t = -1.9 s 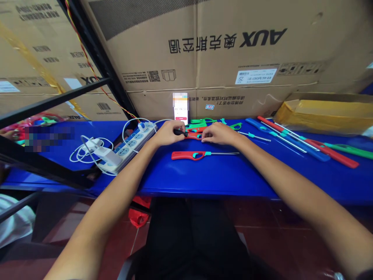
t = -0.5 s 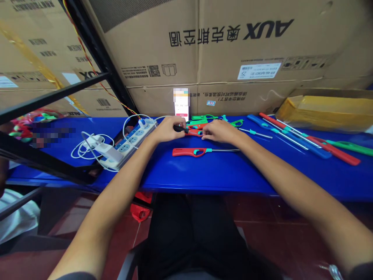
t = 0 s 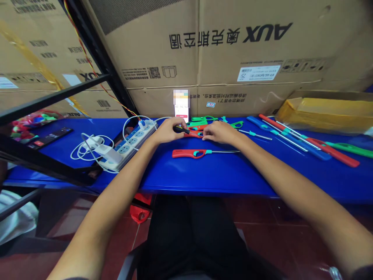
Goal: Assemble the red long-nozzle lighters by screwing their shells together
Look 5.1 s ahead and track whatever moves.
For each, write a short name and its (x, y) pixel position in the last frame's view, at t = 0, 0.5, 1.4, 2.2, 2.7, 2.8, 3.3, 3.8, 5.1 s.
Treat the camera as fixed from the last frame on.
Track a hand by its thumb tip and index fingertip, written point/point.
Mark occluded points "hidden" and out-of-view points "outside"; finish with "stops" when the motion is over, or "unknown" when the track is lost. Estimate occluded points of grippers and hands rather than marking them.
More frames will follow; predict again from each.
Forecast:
right hand: (203, 138)/(204, 139) (204, 138)/(204, 139) (205, 135)/(205, 136) (204, 138)/(204, 138) (204, 138)/(204, 139) (204, 138)/(203, 138) (205, 137)/(198, 130) stops

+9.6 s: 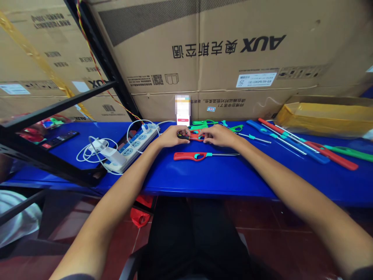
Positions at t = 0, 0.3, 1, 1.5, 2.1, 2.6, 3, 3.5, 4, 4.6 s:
left hand: (190, 142)/(188, 137) (191, 141)/(188, 138) (191, 138)/(186, 142) (188, 141)/(189, 138) (188, 144)/(189, 139) (188, 141)/(188, 138) (188, 141)/(188, 139) (188, 141)/(188, 139) (188, 135)/(190, 133) (191, 135)/(190, 135)

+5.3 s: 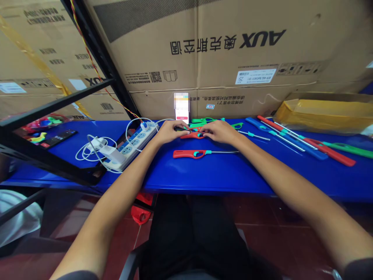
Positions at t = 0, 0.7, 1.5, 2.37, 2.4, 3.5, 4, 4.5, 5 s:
small black and yellow screwdriver: (185, 130) (186, 135) (187, 139) (187, 140) (187, 140) (188, 141) (186, 139) (185, 138) (185, 136)
left hand: (190, 134)/(189, 130) (189, 139)/(188, 138) (189, 142)/(188, 140) (189, 143)/(188, 141) (189, 143)/(188, 140) (187, 144)/(187, 142) (187, 142)/(186, 141) (184, 141)/(185, 140) (185, 138)/(184, 138)
right hand: (204, 135)/(199, 135) (204, 136)/(201, 138) (206, 138)/(203, 140) (204, 137)/(202, 138) (204, 137)/(202, 138) (209, 138)/(205, 140) (207, 141)/(205, 142) (203, 142)/(203, 144) (205, 139)/(204, 140)

